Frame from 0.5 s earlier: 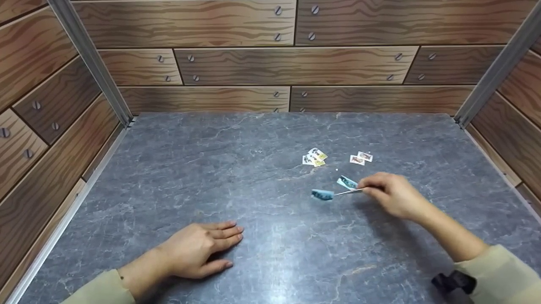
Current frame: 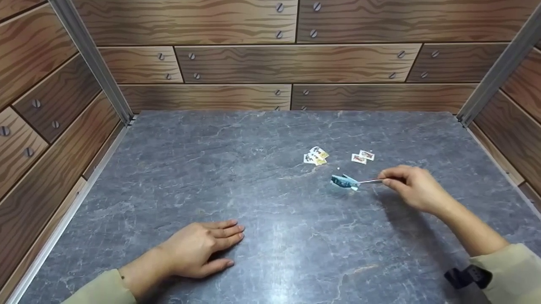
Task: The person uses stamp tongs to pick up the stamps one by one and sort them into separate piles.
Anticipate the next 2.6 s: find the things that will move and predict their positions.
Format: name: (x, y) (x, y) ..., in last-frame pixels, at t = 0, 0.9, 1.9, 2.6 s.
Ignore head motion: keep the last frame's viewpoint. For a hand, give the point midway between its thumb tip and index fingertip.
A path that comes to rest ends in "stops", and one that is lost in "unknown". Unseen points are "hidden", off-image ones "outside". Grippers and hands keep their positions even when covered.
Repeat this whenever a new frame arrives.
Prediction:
metal stamp tongs: (373, 182) (379, 180) (387, 177) hidden
right hand: (385, 184) (391, 182) (399, 181) unknown

